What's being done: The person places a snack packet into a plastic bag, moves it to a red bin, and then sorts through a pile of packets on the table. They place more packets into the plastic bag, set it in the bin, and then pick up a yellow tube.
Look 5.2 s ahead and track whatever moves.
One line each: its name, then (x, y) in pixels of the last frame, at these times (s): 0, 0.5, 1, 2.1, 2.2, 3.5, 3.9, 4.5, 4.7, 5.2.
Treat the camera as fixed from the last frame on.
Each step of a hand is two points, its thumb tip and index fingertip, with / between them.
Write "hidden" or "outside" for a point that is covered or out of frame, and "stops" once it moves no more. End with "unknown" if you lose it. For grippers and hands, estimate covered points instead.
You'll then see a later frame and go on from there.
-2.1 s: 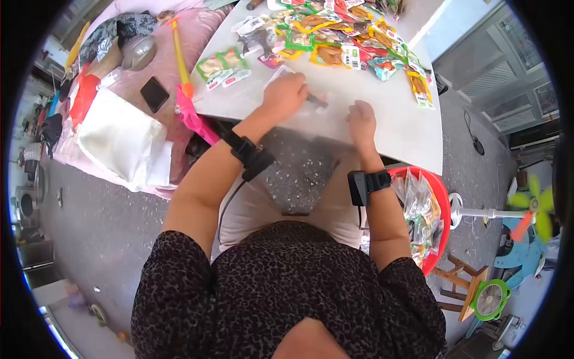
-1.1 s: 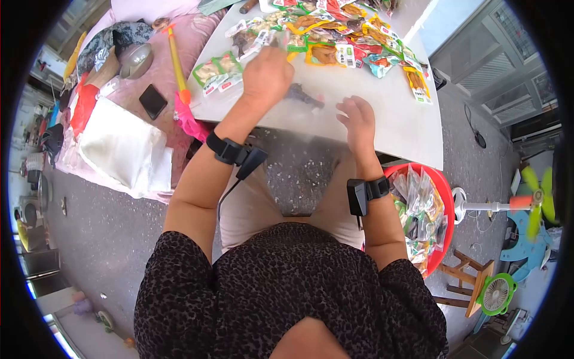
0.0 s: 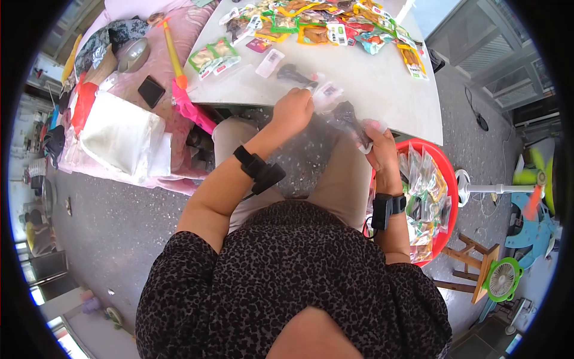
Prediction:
clear packet with dark snack: (344, 113) (306, 89) (290, 80) (292, 82) (292, 82) (292, 82) (292, 82) (293, 82) (292, 79) (293, 74)
clear packet with dark snack: (235, 24) (235, 24) (235, 24) (230, 18) (231, 16) (385, 100) (359, 118) (345, 110) (315, 88) (297, 78)
left hand: (310, 101)/(307, 100) (321, 107)/(317, 105) (326, 98)/(324, 96) (239, 33)/(237, 28) (231, 21)/(228, 20) (327, 110)/(327, 99) (321, 102)/(318, 103) (323, 107)/(320, 102) stops
right hand: (368, 126)/(363, 121) (331, 97)/(327, 95) (322, 98)/(319, 97) (343, 94)/(344, 89) (343, 95)/(344, 90) (402, 121)/(402, 117) (386, 130)/(383, 124) (372, 118)/(367, 114) (346, 99)/(340, 94) (318, 94)/(313, 90)

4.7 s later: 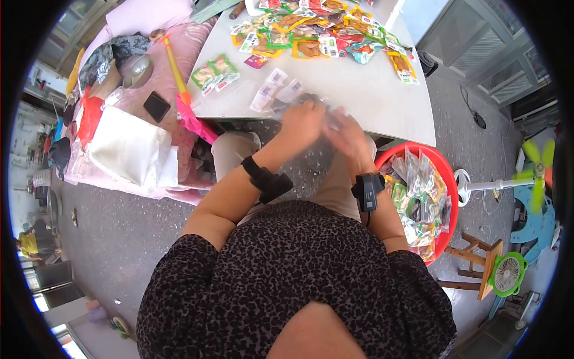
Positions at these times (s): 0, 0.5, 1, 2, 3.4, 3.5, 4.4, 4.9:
clear plastic bag: (289, 99) (285, 96) (288, 95) (297, 91) (272, 149) (277, 150) (418, 168) (413, 172)
clear packet with dark snack: (308, 101) (291, 92) (291, 96) hidden hidden hidden hidden hidden
left hand: (319, 118)/(316, 114) (317, 118)/(316, 114) (303, 128)/(302, 124) (281, 95)/(280, 92) (262, 124)/(263, 122) (268, 133)/(270, 130) (252, 148)/(252, 146) (236, 148)/(236, 145)
right hand: (337, 110)/(331, 105) (312, 106)/(306, 102) (313, 120)/(312, 120) (322, 82)/(322, 74) (292, 148)/(297, 139) (298, 148)/(303, 140) (440, 174)/(437, 175) (425, 171)/(426, 172)

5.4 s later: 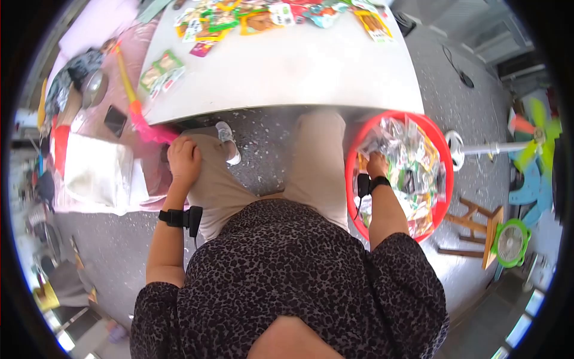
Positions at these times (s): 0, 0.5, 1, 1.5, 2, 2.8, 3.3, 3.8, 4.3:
clear plastic bag: hidden hidden (107, 172) (98, 180) (168, 121) (200, 137) (200, 138) (191, 115) (169, 78)
left hand: (196, 148)/(194, 144) (153, 150)/(148, 145) (112, 176)/(112, 176) (99, 163)/(103, 163) (196, 113)/(198, 118) (221, 122)/(226, 121) (220, 129)/(222, 129) (200, 132)/(195, 126) (190, 101)/(188, 90)
right hand: (372, 160)/(371, 157) (370, 136)/(370, 134) (310, 133)/(310, 125) (307, 131)/(307, 123) (221, 119)/(219, 113) (232, 121)/(227, 121) (224, 126)/(223, 126) (227, 111)/(223, 114) (222, 72)/(220, 74)

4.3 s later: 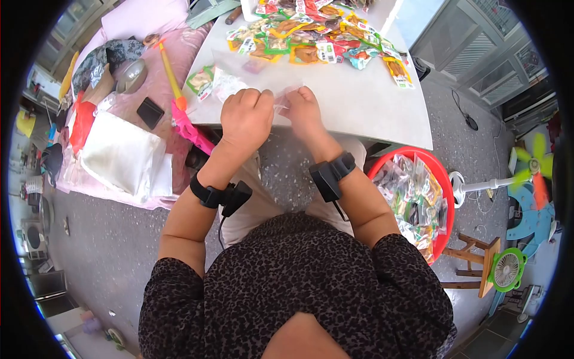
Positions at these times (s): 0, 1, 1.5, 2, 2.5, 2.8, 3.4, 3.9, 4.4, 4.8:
clear plastic bag: (247, 81) (260, 84) (260, 84) (260, 87) (262, 94) (261, 93) (269, 100) (269, 102) (279, 105) (279, 107)
green-edged snack packet: (277, 44) (285, 46) (319, 71) (316, 95) (306, 100) (310, 95) (338, 97) (328, 107) (321, 105) (307, 110)
left hand: (266, 105)/(268, 95) (287, 110)/(286, 105) (286, 109)/(284, 109) (286, 108)/(284, 108) (288, 108)/(286, 108) (286, 105)/(283, 106) (289, 105)/(286, 106) (297, 103)/(294, 102) (310, 107)/(308, 106) (307, 109)/(305, 108)
right hand: (289, 89)/(285, 91) (281, 50)/(283, 50) (324, 84)/(324, 83) (328, 90)/(343, 84) (318, 100)/(326, 99) (327, 90)/(329, 90) (352, 102)/(351, 96) (343, 110)/(338, 106) (327, 109)/(323, 102) (320, 107)/(318, 113)

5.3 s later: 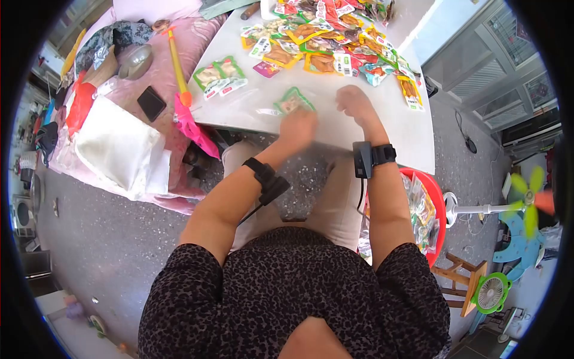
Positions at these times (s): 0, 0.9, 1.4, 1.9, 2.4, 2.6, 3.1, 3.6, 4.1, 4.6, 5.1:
clear plastic bag: (283, 108) (277, 105) (279, 107) (278, 108) (282, 107) (281, 108) (283, 108) (287, 115) (300, 122) (296, 117) (297, 112)
green-edged snack packet: hidden (320, 42) (338, 75) (359, 100) (346, 120) (344, 121) (342, 128) (350, 139) (307, 121) (296, 114) (295, 111)
left hand: (314, 123)/(312, 122) (314, 127)/(314, 124) (311, 129)/(309, 129) (317, 121)/(313, 122) (316, 124)/(314, 124) (319, 124)/(316, 123) (319, 125)/(318, 124) (323, 117)/(321, 118) (335, 130)/(333, 129) (331, 130)/(330, 128) (327, 128)/(327, 125)
right hand: (339, 95)/(337, 96) (316, 57)/(314, 46) (353, 74)/(352, 73) (370, 104)/(369, 101) (362, 123)/(377, 121) (352, 135)/(365, 129) (343, 139)/(352, 119) (362, 143)/(357, 131) (334, 129)/(329, 123) (325, 131)/(325, 123) (339, 118)/(337, 112)

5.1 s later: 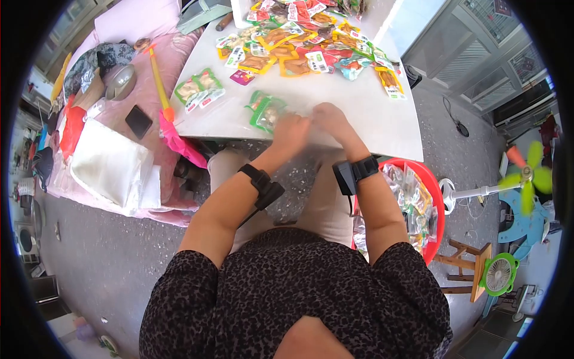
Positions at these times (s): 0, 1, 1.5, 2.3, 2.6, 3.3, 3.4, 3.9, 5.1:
green-edged snack packet: (242, 37) (242, 37) (242, 37) (238, 40) (240, 46) (238, 67) (246, 61) (313, 41) (329, 130)
yellow-edged snack packet: (251, 61) (251, 61) (251, 61) (251, 61) (253, 70) (270, 73) (274, 73) (288, 76) (288, 76)
right hand: (316, 116)/(313, 111) (336, 47)/(343, 46) (329, 65)/(331, 66) (236, 46)/(238, 36) (242, 60)/(239, 53) (243, 72)/(245, 65) (245, 66)/(247, 60) (307, 48)/(304, 41) (328, 135)/(324, 126)

